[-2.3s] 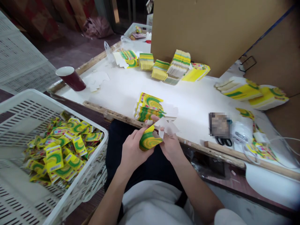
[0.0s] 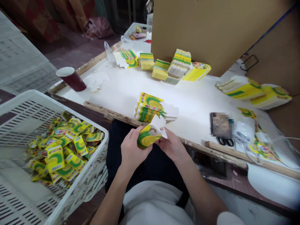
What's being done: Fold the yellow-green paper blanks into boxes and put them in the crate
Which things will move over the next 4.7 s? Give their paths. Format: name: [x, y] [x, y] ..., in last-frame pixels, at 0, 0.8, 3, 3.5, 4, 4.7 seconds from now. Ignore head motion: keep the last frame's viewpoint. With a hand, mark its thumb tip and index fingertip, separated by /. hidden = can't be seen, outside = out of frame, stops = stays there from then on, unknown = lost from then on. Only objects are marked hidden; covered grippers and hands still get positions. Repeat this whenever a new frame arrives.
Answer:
yellow-green paper box: [150, 136] [149, 134] [138, 134] [127, 135] [54, 151] [54, 151]
yellow-green paper box: [151, 102] [151, 102] [151, 102] [151, 102] [149, 102] [108, 136]
right hand: [162, 128]/[160, 130] [169, 131]/[166, 131] [143, 144]/[141, 138] [133, 146]/[128, 138] [159, 113]/[154, 105] [126, 151]/[123, 137]

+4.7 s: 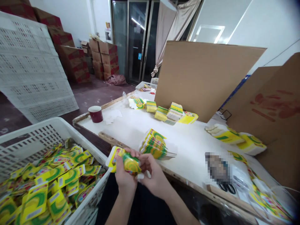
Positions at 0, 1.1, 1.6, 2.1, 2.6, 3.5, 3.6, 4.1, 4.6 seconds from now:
yellow-green paper box: [126, 162] [140, 164] [140, 159] [143, 166] [146, 163] [141, 164] [142, 165] stops
left hand: [119, 154]/[130, 153] [148, 169]/[141, 155] [145, 164]/[132, 147] [144, 170]/[140, 159] [145, 169]/[140, 155] [142, 171]/[141, 155] [142, 171]/[141, 155] [144, 170]/[144, 156] [144, 172]/[146, 156]
right hand: [137, 180]/[137, 165] [154, 159]/[147, 159] [155, 157]/[158, 143] [146, 162]/[142, 151] [151, 165]/[143, 156] [147, 167]/[141, 161] [146, 169]/[141, 162] [148, 166]/[143, 160] [152, 165]/[145, 160]

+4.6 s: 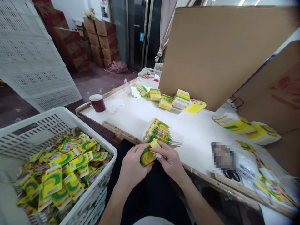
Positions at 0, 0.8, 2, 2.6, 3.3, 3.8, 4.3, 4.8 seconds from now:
yellow-green paper box: [149, 154] [149, 156] [149, 154] [149, 153] [65, 165] stops
yellow-green paper box: [162, 126] [162, 126] [162, 126] [162, 126] [163, 126] [129, 154] [145, 146] [147, 150]
left hand: [149, 161]/[151, 145] [149, 162]/[151, 149] [149, 162]/[147, 141] [151, 160]/[148, 142] [139, 151]/[134, 153] [125, 145]/[132, 147] [136, 150]/[131, 142] [150, 157]/[146, 142]
right hand: [156, 154]/[149, 149] [155, 156]/[148, 152] [155, 162]/[150, 155] [152, 160]/[152, 138] [169, 137]/[169, 130] [139, 181]/[139, 160] [156, 148]/[152, 149] [154, 147]/[155, 130]

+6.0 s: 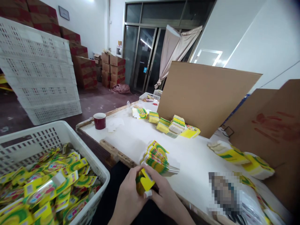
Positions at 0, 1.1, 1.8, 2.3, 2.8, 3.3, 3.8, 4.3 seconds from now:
yellow-green paper box: [145, 182] [151, 186] [151, 180] [149, 180] [146, 182] [144, 183] [146, 183] [149, 182]
left hand: [147, 188]/[144, 169] [148, 189]/[150, 174] [150, 186]/[147, 168] [153, 187]/[149, 170] [146, 176]/[146, 174] [142, 175]/[144, 173] [144, 178]/[145, 175] [146, 180]/[147, 175]
right hand: [147, 191]/[142, 167] [153, 174]/[147, 172] [159, 170]/[153, 166] [153, 176]/[150, 170] [150, 180]/[146, 171] [148, 182]/[145, 170] [151, 180]/[148, 171] [153, 180]/[148, 171]

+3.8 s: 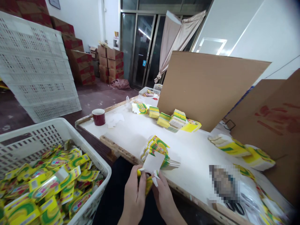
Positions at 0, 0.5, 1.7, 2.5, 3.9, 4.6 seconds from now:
yellow-green paper box: [147, 178] [149, 177] [152, 177] [154, 180] [167, 189] [161, 185]
left hand: [144, 173]/[146, 170] [147, 175]/[148, 170] [151, 176]/[150, 168] [150, 175]/[149, 170] [162, 201]/[163, 176] [158, 196]/[159, 171]
right hand: [152, 175]/[149, 166] [154, 175]/[149, 166] [158, 171]/[153, 162] [160, 173]/[155, 173] [171, 175]/[169, 171] [164, 194]/[158, 173]

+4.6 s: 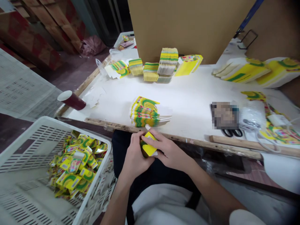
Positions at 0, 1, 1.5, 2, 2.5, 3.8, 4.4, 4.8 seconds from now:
yellow-green paper box: [149, 145] [149, 146] [148, 145] [148, 145] [148, 146] [150, 144] [144, 140] [145, 139]
left hand: [150, 153]/[146, 133] [151, 155]/[150, 133] [149, 155]/[148, 133] [150, 155]/[151, 135] [150, 155]/[149, 133] [150, 152]/[147, 129] [136, 141]/[130, 135] [138, 141]/[130, 135]
right hand: [154, 151]/[141, 138] [153, 151]/[145, 150] [151, 151]/[143, 145] [151, 151]/[143, 149] [152, 152]/[142, 145] [151, 151]/[147, 130] [153, 147]/[148, 139] [150, 146]/[147, 135]

